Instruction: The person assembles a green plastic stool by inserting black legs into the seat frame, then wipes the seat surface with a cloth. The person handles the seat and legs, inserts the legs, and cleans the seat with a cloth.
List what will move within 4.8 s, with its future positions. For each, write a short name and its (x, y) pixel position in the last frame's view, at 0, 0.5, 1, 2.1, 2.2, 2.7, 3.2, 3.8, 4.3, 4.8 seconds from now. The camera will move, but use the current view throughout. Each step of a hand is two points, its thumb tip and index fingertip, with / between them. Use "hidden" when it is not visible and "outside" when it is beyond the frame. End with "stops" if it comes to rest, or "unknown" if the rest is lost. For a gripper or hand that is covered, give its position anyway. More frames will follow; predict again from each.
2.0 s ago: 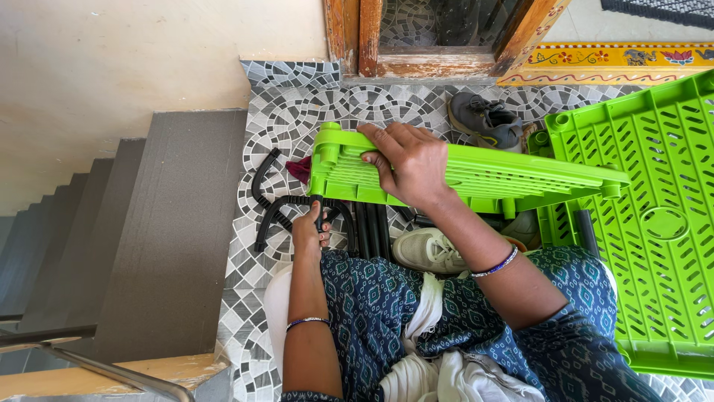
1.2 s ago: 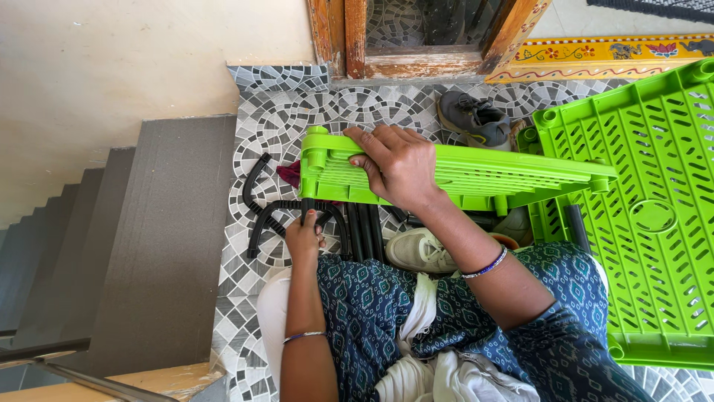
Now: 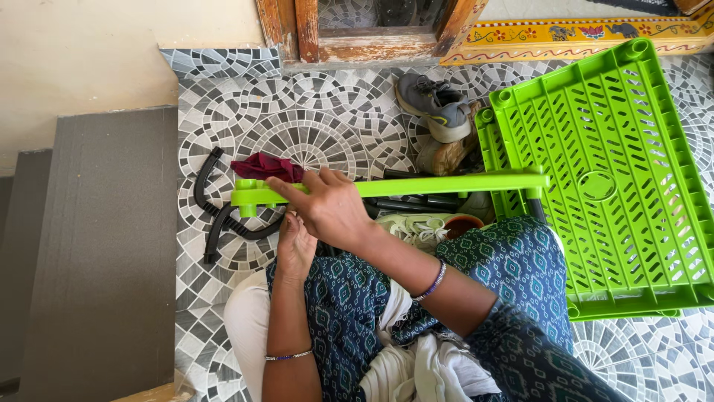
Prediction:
green perforated plastic panel: (390, 188) (374, 198) (252, 158) (136, 164) (141, 164) (162, 177) (167, 160) (179, 157) (239, 158) (268, 146)
maroon cloth: (268, 168) (268, 168) (268, 168) (268, 168) (268, 168) (268, 168) (258, 164) (249, 199) (396, 151) (443, 150)
pair of curved black handles: (223, 210) (223, 210) hidden (235, 206) (247, 200) (380, 162) (386, 171) stops
left hand: (286, 214)/(300, 188) (313, 222)/(303, 189) (223, 226)/(197, 217) (151, 240)/(139, 226) (155, 239)/(143, 227) (167, 233)/(153, 220) (177, 230)/(162, 215) (187, 228)/(170, 215) (221, 221)/(207, 202) (232, 195)/(227, 182)
right hand: (296, 205)/(275, 175) (414, 219)/(396, 198) (318, 188)/(300, 178) (271, 216)/(270, 205) (286, 214)/(289, 201) (385, 195)/(395, 183) (283, 195)/(260, 180) (288, 214)/(275, 212) (423, 162)/(406, 144) (449, 166)/(444, 155)

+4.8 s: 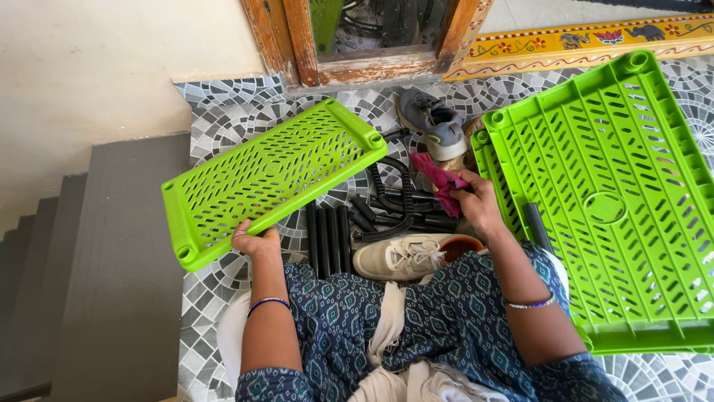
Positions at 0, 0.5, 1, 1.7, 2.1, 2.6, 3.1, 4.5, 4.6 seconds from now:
green perforated plastic panel: (279, 173) (282, 162) (282, 161) (345, 198) (340, 203) (347, 207) (339, 205) (367, 226) (368, 223)
maroon cloth: (440, 182) (432, 184) (433, 187) (353, 219) (355, 238) (298, 254) (375, 181) (350, 287) (348, 273)
left hand: (243, 220)/(240, 207) (243, 208)/(263, 211) (253, 207)/(257, 204) (308, 240)/(309, 233) (283, 235)/(273, 222) (275, 232)/(263, 225) (259, 239)/(230, 230) (331, 258)/(297, 243) (337, 254)/(306, 237)
right hand: (453, 193)/(448, 182) (445, 196)/(441, 184) (446, 197)/(445, 189) (370, 236)/(358, 221) (370, 261)/(363, 240) (291, 282)/(281, 253) (370, 192)/(376, 178) (327, 334)/(304, 301) (352, 298)/(324, 271)

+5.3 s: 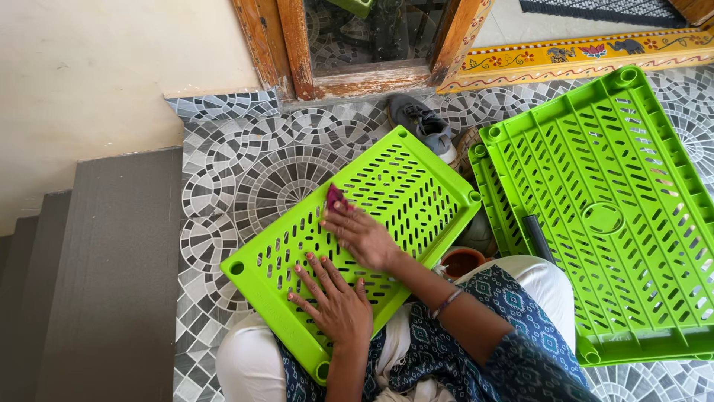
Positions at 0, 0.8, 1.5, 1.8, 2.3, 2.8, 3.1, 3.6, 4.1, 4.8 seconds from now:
green perforated plastic panel: (359, 237) (366, 228) (367, 232) (369, 230) (368, 230) (355, 232) (344, 243) (348, 242) (356, 237) (358, 237)
maroon cloth: (336, 200) (254, 220) (379, 146) (417, 150) (420, 161) (300, 222) (261, 262) (244, 264) (305, 372) (364, 303)
left hand: (360, 278)/(321, 257) (360, 277)/(325, 261) (361, 275)/(322, 256) (360, 275)/(321, 256) (363, 274)/(322, 257) (347, 278)/(299, 266) (318, 290)/(280, 272) (233, 288)/(234, 258) (286, 265)/(263, 251) (324, 273)/(284, 245)
right hand: (341, 243)/(325, 221) (271, 264)/(250, 240) (380, 158)/(379, 138) (412, 165)/(422, 143) (392, 185)/(415, 158) (317, 245)/(302, 223) (280, 293)/(262, 274) (263, 306)/(241, 274) (335, 378)/(315, 380) (381, 301)/(361, 308)

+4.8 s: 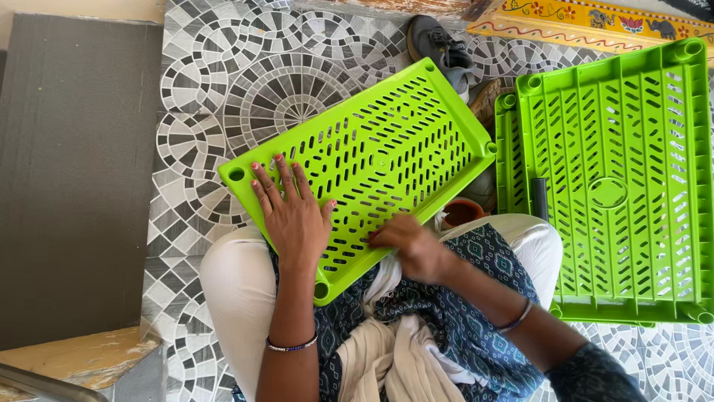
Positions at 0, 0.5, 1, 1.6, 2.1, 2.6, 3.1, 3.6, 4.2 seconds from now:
maroon cloth: (374, 239) hidden hidden (454, 116) (396, 130) (339, 134) (434, 82) (474, 136) (452, 195)
left hand: (332, 201)/(292, 162) (373, 213)/(337, 177) (372, 222)/(338, 180) (380, 223)/(341, 179) (387, 225)/(339, 181) stops
right hand: (391, 240)/(370, 244) (396, 266)/(372, 253) (458, 182)/(470, 153) (415, 144)/(449, 111) (398, 150)/(403, 136) (345, 168)/(339, 135) (428, 101)/(437, 75) (462, 151)/(487, 129) (412, 214)/(427, 199)

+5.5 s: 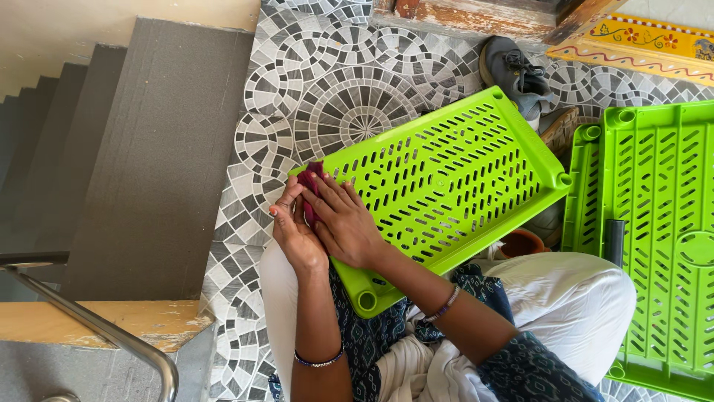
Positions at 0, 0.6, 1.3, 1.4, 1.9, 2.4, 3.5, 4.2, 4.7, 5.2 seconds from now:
maroon cloth: (311, 185) (341, 197) (466, 140) (460, 158) (398, 170) (476, 173) (450, 211) (456, 135) (513, 148) (478, 118)
left hand: (270, 211)/(299, 190) (353, 212)/(335, 189) (395, 222)/(368, 191) (396, 219)/(368, 191) (397, 211)/(364, 184) (398, 211)/(367, 184) (437, 242)/(418, 206) (443, 245)/(420, 205) stops
right hand: (317, 225)/(305, 186) (345, 234)/(339, 194) (466, 146)/(471, 121) (461, 157)/(471, 129) (395, 190)/(400, 157) (458, 180)/(490, 157) (430, 224)/(469, 196) (453, 125)/(483, 104) (511, 141)/(546, 128) (478, 109)/(508, 87)

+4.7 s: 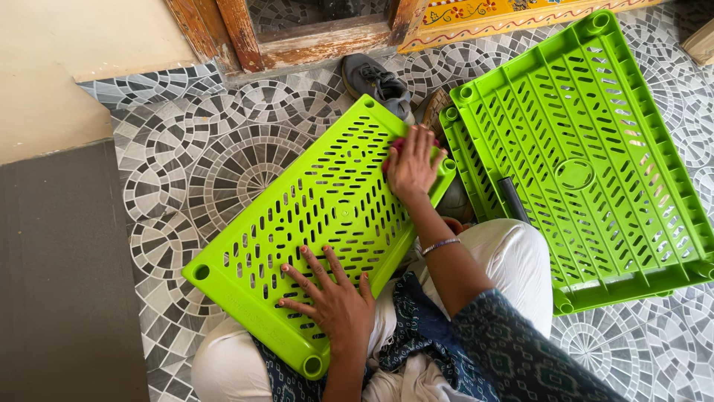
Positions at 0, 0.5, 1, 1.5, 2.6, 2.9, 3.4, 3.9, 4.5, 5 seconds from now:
maroon cloth: (396, 153) (357, 137) (285, 211) (259, 212) (338, 255) (370, 188) (354, 229) (386, 193) (389, 180) (283, 227)
left hand: (364, 273)/(324, 247) (364, 274)/(327, 246) (364, 276)/(326, 251) (364, 277)/(328, 250) (318, 273)/(288, 252) (318, 273)/(288, 253) (347, 271)/(311, 244) (351, 279)/(311, 244) (351, 275)/(313, 242) (335, 268)/(283, 249)
right hand: (391, 148)/(414, 125) (352, 130)/(369, 101) (285, 241)/(273, 200) (259, 226)/(253, 183) (345, 278)/(324, 243) (362, 193)/(370, 160) (350, 253)/(348, 207) (375, 200)/(401, 170) (377, 179)/(410, 153) (301, 275)/(278, 241)

